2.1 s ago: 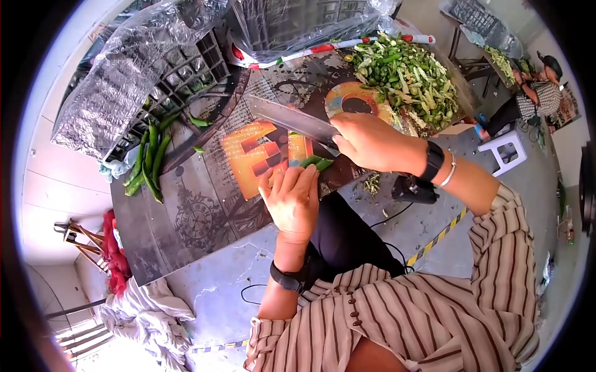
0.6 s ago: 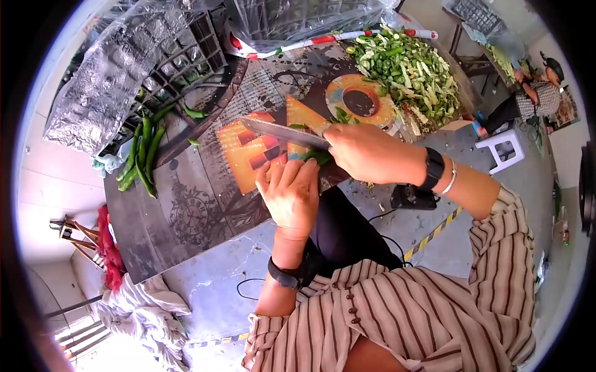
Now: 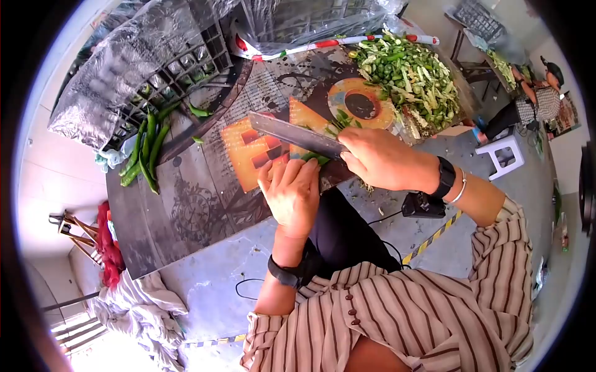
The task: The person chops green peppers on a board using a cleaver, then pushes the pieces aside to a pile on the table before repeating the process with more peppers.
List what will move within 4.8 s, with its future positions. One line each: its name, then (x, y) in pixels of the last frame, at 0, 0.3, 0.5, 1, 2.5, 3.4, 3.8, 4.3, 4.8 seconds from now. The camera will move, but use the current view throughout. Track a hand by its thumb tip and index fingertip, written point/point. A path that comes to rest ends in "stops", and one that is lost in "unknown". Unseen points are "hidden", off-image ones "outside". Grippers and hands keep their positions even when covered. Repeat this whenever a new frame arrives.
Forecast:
steel cleaver with dark red handle: (300, 137) (296, 142) (289, 138) (291, 137) (308, 142) (299, 130) (313, 121) (348, 99) (300, 136)
left hand: (315, 167)/(313, 162) (314, 167)/(312, 163) (313, 166)/(313, 162) (307, 167)/(308, 159) (298, 121)/(295, 118) (308, 170)/(308, 161) (314, 168)/(314, 159) stops
right hand: (346, 157)/(349, 148) (344, 162)/(352, 152) (336, 154)/(341, 148) (333, 154)/(339, 146) (337, 155)/(334, 151) (334, 149)/(335, 144) (341, 140)/(343, 135) (375, 123)/(376, 119) (341, 153)/(344, 146)

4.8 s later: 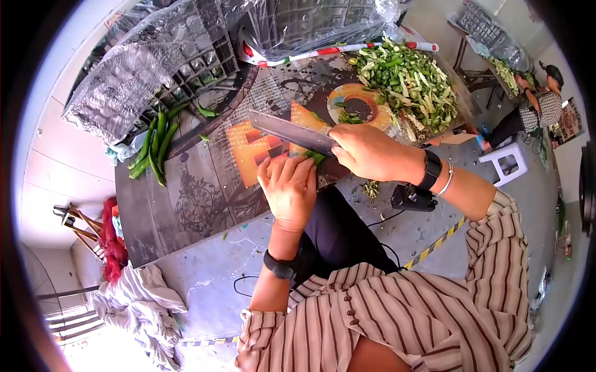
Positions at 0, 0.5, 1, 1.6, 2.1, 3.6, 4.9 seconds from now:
steel cleaver with dark red handle: (298, 135) (292, 138) (308, 141) (307, 142) (306, 140) (312, 118) (294, 139)
left hand: (311, 166)/(310, 161) (307, 164)/(307, 159) (296, 106)/(295, 108) (294, 112)/(295, 120) (295, 112)/(297, 103) (315, 166)/(313, 158) (315, 167)/(313, 164)

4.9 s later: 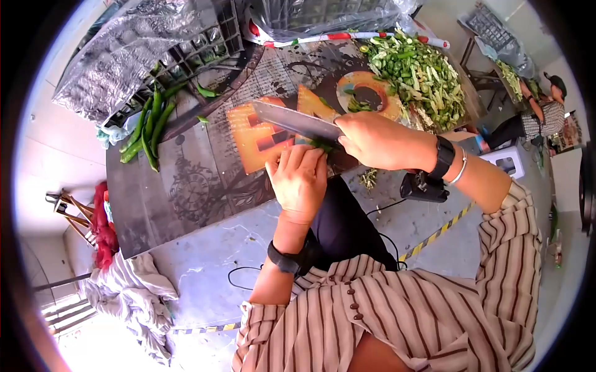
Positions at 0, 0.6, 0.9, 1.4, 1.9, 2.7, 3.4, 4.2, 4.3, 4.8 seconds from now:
steel cleaver with dark red handle: (302, 125) (325, 130) (322, 131) (318, 132) (318, 134) (304, 125) (308, 122) (312, 114) (306, 124) (299, 127)
left hand: (322, 156)/(320, 152) (321, 90)/(316, 90) (316, 84)/(311, 90) (308, 89)/(304, 99) (312, 88)/(305, 98) (322, 156)/(320, 145) (318, 153)/(317, 147) (318, 153)/(317, 148) (318, 153)/(316, 148) (306, 142)/(306, 136)

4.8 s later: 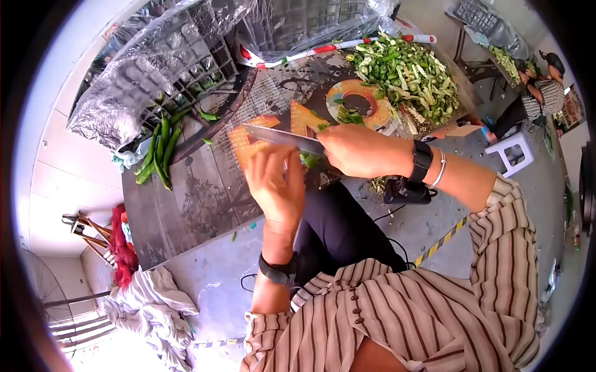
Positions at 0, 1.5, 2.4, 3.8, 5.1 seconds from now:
steel cleaver with dark red handle: (291, 140) (303, 149) (295, 133) (302, 146) (297, 145)
left hand: (296, 153)/(294, 148) (282, 112)/(291, 105) (307, 166)/(307, 159) (280, 103)/(284, 98) (275, 116)/(285, 115)

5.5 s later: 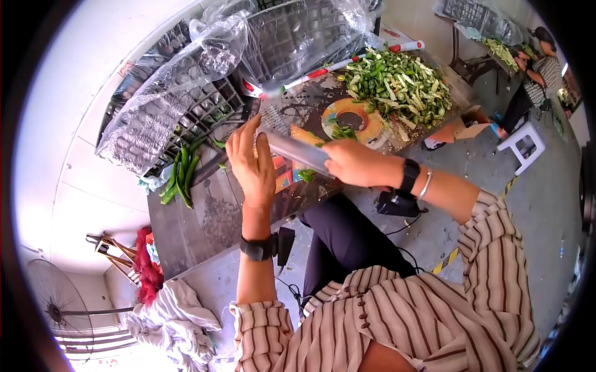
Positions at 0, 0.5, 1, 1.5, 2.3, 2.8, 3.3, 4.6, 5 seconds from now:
steel cleaver with dark red handle: (300, 153) (319, 126) (302, 148) (288, 161) (274, 153) (311, 149) (329, 136) (335, 182) (337, 182)
left hand: (263, 136)/(263, 120) (301, 183)/(300, 171) (303, 184)/(300, 178) (305, 183)/(303, 178) (303, 181)/(301, 178) (276, 188)/(274, 180) (274, 189)/(274, 181) (199, 186)/(191, 174) (189, 195)/(176, 189)
right hand: (330, 163)/(329, 162) (345, 142)/(352, 139) (329, 161)/(335, 156) (322, 178)/(325, 173) (304, 170)/(307, 168) (334, 163)/(333, 161) (348, 148)/(351, 151) (354, 198)/(353, 201) (355, 200)/(355, 203)

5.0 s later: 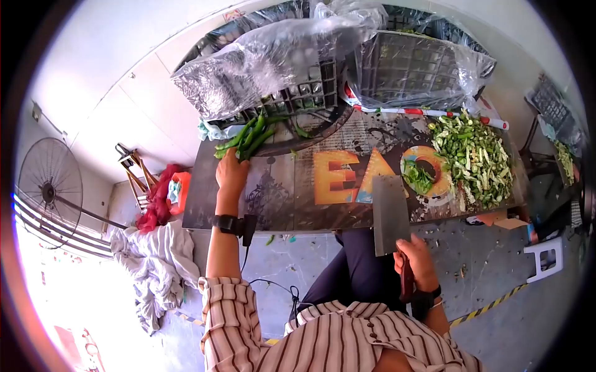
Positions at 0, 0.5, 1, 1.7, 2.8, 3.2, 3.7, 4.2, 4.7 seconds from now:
steel cleaver with dark red handle: (392, 219) (391, 218) (391, 219) (403, 208) (376, 200) (369, 195) (380, 166) (462, 166) (482, 201)
long green pepper: (240, 151) (282, 153) (338, 192) (361, 204) (356, 203) (357, 202) (358, 204) (358, 191) (348, 195)
left hand: (246, 161)/(235, 148) (282, 163)/(280, 138) (334, 191)/(341, 179) (356, 204)/(356, 201) (356, 202)/(354, 202) (356, 204)/(355, 202) (359, 208)/(355, 205) (362, 197)/(363, 184) (386, 204)/(389, 197)
right hand: (399, 242)/(397, 244) (399, 241)/(397, 243) (399, 240)/(397, 243) (407, 237)/(405, 233) (403, 233)/(391, 198) (393, 221)/(383, 187) (398, 191)/(396, 162) (476, 182)/(469, 189) (488, 223)/(487, 232)

